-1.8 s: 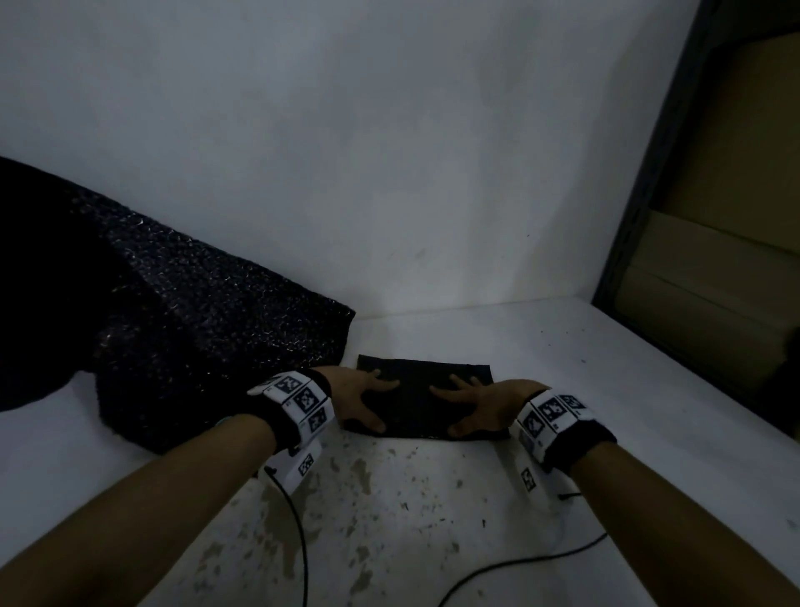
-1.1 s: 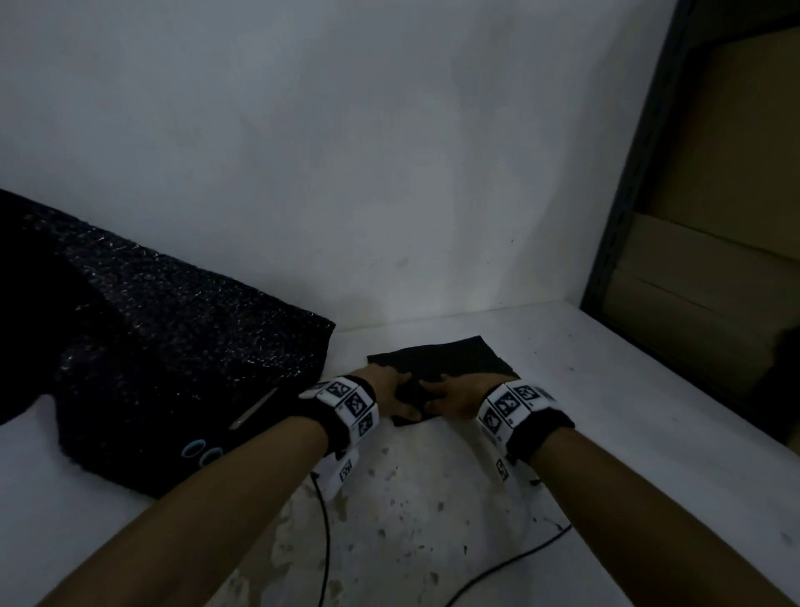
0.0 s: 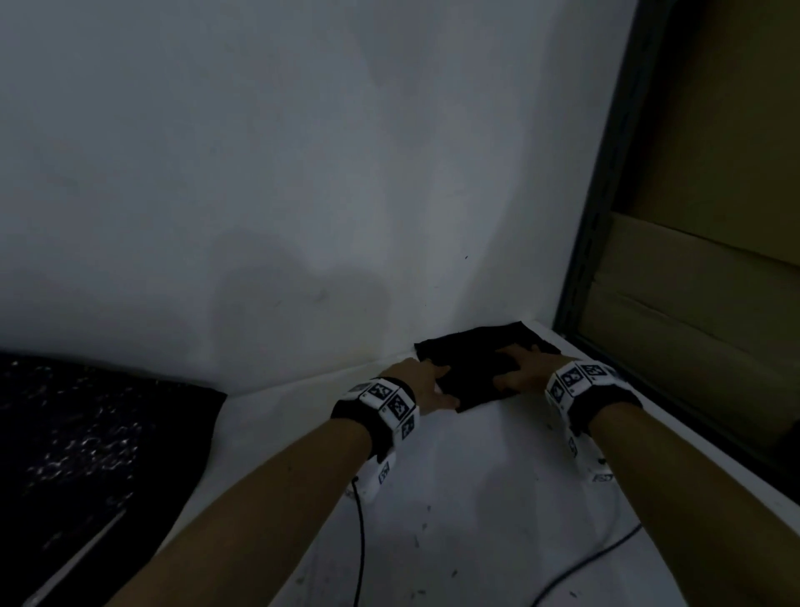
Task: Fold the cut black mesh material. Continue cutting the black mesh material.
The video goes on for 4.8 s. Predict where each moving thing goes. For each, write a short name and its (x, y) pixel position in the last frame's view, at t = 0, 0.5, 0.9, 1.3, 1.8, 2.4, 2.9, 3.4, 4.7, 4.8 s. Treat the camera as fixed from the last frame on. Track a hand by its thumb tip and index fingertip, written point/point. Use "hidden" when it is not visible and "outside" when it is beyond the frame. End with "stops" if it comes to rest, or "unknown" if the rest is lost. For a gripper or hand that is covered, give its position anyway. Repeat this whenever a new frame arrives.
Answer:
folded black mesh piece: (479, 360) (474, 379) (490, 368) stops
roll of black mesh: (81, 463) (81, 463) (81, 463) outside outside outside outside outside outside outside
scissors: (62, 569) (62, 569) (62, 569) (71, 568) (65, 538) (149, 545) (127, 577) (167, 450) (193, 450) (187, 450)
left hand: (459, 401)/(443, 361) (388, 399)/(374, 391) (59, 548)/(11, 569) outside outside outside outside (89, 538)/(98, 531) (153, 480)/(133, 527) (146, 478)/(131, 528)
right hand: (491, 381)/(500, 346) (434, 370)/(442, 361) (186, 504)/(220, 503) outside/(80, 580) outside/(194, 536) (337, 509)/(344, 472) (236, 562)/(260, 487) outside/(240, 470) outside/(220, 487) outside/(228, 491)

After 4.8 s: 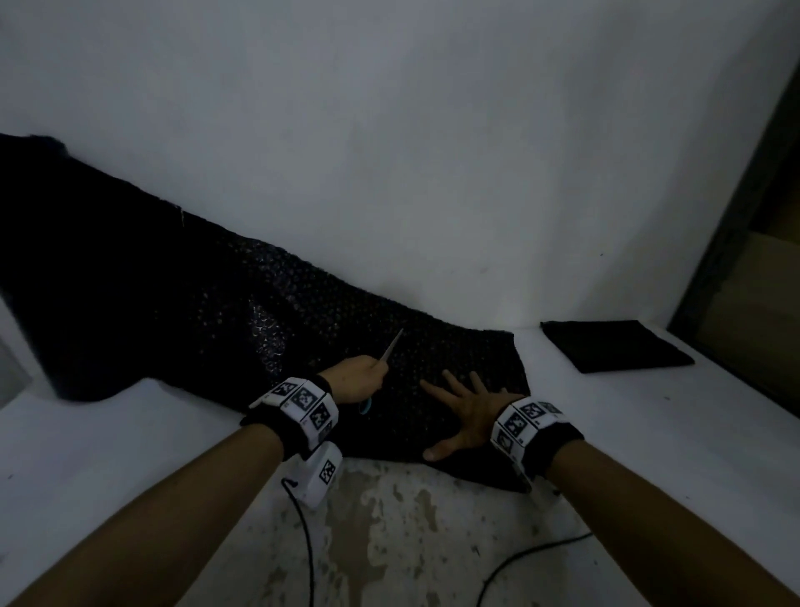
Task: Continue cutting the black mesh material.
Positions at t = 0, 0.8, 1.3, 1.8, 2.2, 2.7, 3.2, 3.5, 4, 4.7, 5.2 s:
roll of black mesh: (219, 307) (204, 336) (209, 304) (221, 301) (209, 299) stops
scissors: (381, 362) (367, 392) (373, 385) (372, 356) (401, 343) (402, 374) (468, 420) (471, 427) (458, 470) (454, 478) (443, 525)
left hand: (385, 362)/(378, 388) (370, 390)/(359, 419) (374, 382)/(364, 411) (374, 354)/(366, 383) (410, 351)/(415, 361) (416, 376)/(411, 382) (399, 465)/(396, 440) (400, 456)/(404, 431) (413, 455)/(416, 442) (405, 460)/(412, 444) (408, 452)/(405, 452)
right hand: (429, 463)/(424, 385) (465, 469)/(437, 411) (409, 366)/(409, 330) (414, 367)/(427, 342) (413, 360)/(415, 364) (427, 404)/(437, 390) (473, 440)/(468, 453) (471, 444)/(463, 450) (461, 477)/(455, 496) (448, 468)/(441, 505) (435, 508)/(431, 559)

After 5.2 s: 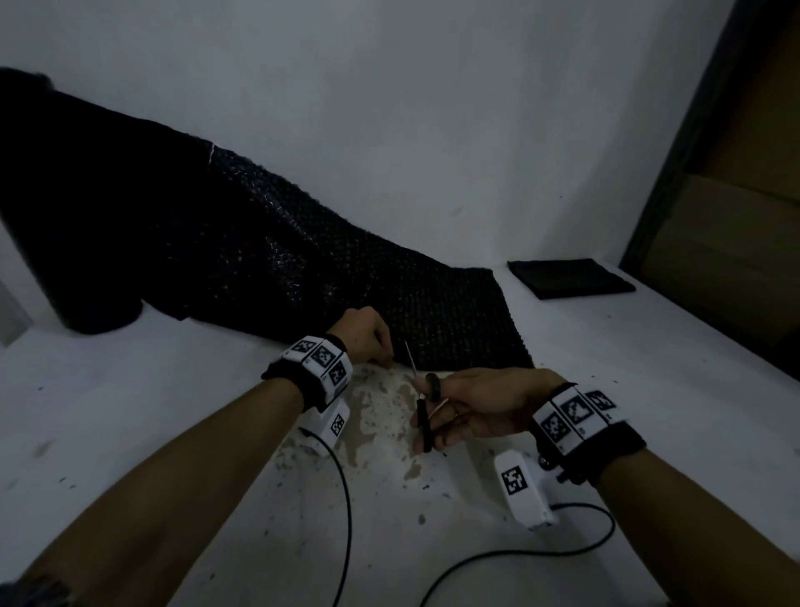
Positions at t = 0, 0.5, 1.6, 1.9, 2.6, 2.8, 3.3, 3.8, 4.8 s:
scissors: (420, 394) (408, 364) (411, 370) (410, 369) (408, 367) (409, 361) (408, 359) (408, 356) (406, 347)
left hand: (391, 359)/(388, 358) (393, 348)/(391, 349) (393, 351)/(392, 349) (393, 353)/(393, 351) (392, 349)/(392, 348) (392, 347)/(391, 347) (394, 349)/(391, 345) (393, 345)/(389, 344) (386, 341)/(382, 339)
right hand: (413, 377)/(411, 423) (398, 357)/(394, 390) (402, 370)/(400, 390) (400, 369)/(398, 394) (398, 363)/(395, 395) (394, 353)/(395, 390) (396, 357)/(398, 388) (393, 353)/(394, 381) (392, 347)/(393, 374)

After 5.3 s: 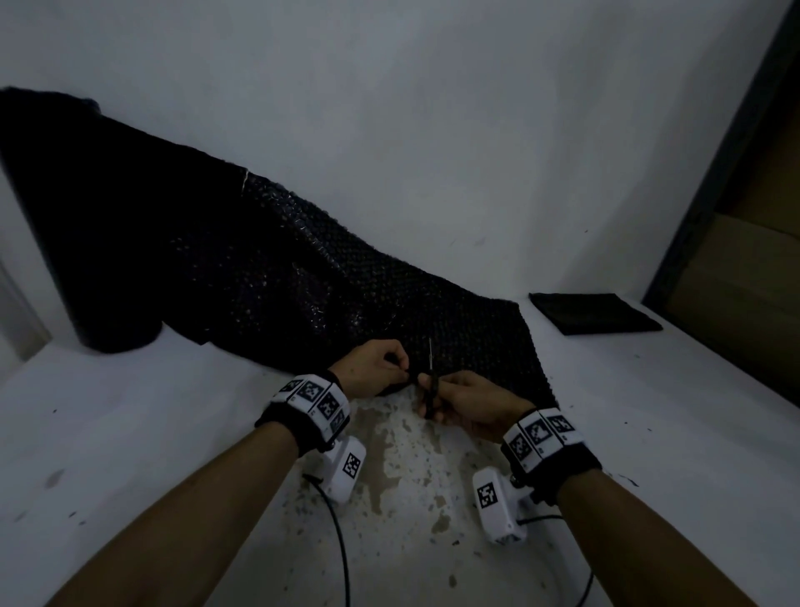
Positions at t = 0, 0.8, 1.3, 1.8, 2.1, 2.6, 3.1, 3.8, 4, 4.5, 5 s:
roll of black mesh: (240, 257) (239, 257) (240, 258) (236, 260) (236, 259) (236, 260) (236, 262) (237, 262) (238, 263) (237, 258) (235, 240)
scissors: (432, 378) (433, 374) (435, 368) (431, 363) (428, 358) (425, 352) (424, 346) (423, 338) (425, 339) (441, 345) (444, 333)
left hand: (409, 373)/(404, 371) (408, 374)/(403, 371) (406, 321)/(400, 342) (405, 385)/(393, 338) (403, 383)/(393, 334) (401, 384)/(393, 335) (400, 387)/(393, 336) (398, 392)/(394, 341) (401, 388)/(394, 337) (435, 292)/(442, 251) (403, 248)/(394, 249)
right hand: (418, 376)/(417, 403) (418, 372)/(424, 399) (425, 377)/(426, 393) (417, 369)/(419, 390) (417, 365)/(420, 387) (412, 357)/(418, 382) (410, 350)/(421, 373) (409, 340)/(420, 362) (413, 343)/(421, 363) (436, 355)/(437, 372) (439, 350)/(446, 361)

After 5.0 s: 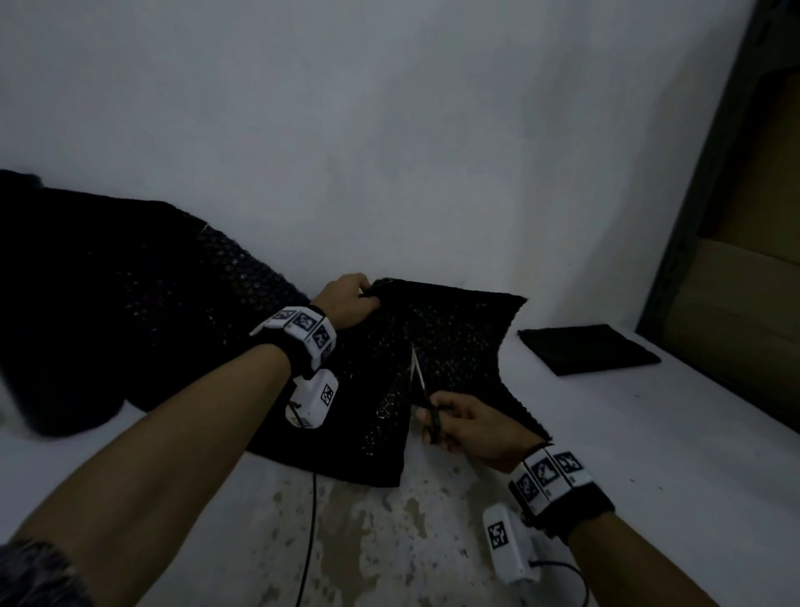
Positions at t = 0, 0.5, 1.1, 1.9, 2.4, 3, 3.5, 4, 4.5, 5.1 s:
roll of black mesh: (194, 307) (167, 305) (161, 303) (144, 306) (142, 305) (146, 305) (144, 305) (144, 307) stops
scissors: (424, 393) (406, 389) (405, 395) (395, 377) (391, 371) (394, 371) (395, 369) (394, 347) stops
left hand: (377, 300)/(369, 301) (381, 270)/(360, 295) (376, 258)/(366, 271) (374, 270)/(365, 286) (375, 266)/(368, 282) (383, 268)/(372, 283) (384, 267)/(379, 284) (381, 256)/(379, 275) (363, 275)/(363, 271) (369, 273)/(366, 276)
right hand: (419, 413)/(428, 424) (408, 417)/(406, 425) (405, 427)/(403, 429) (396, 399)/(382, 402) (394, 395)/(385, 402) (395, 400)/(385, 400) (391, 400)/(389, 403) (390, 375)/(388, 380) (388, 374)/(391, 380) (391, 376)/(380, 376)

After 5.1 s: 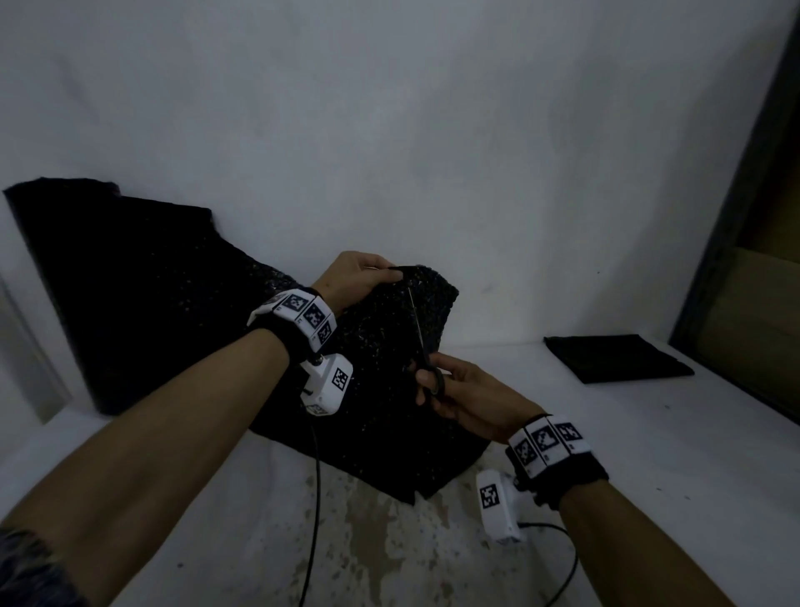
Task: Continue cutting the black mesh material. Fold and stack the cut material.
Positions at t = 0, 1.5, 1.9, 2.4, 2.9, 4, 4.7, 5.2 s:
roll of black mesh: (198, 303) (195, 304) (193, 304) (190, 305) (202, 313) (195, 317) (228, 325) (237, 330)
scissors: (422, 348) (415, 333) (411, 331) (434, 323) (447, 295) (358, 391) (386, 389) (361, 413)
cut black mesh piece: hidden hidden hidden (441, 446) (441, 446) (442, 405) (515, 407) (517, 416)
left hand: (400, 276)/(397, 278) (401, 290)/(400, 294) (397, 302)/(397, 301) (386, 292)/(379, 289) (421, 292)/(405, 296) (355, 402)/(339, 397) (402, 402)/(387, 386) (482, 468)/(485, 451)
right hand: (420, 372)/(409, 372) (406, 356)/(402, 358) (405, 352)/(401, 356) (425, 334)/(422, 340) (433, 309)/(452, 330) (491, 441)/(494, 417) (526, 480)/(549, 454) (549, 454)/(555, 463)

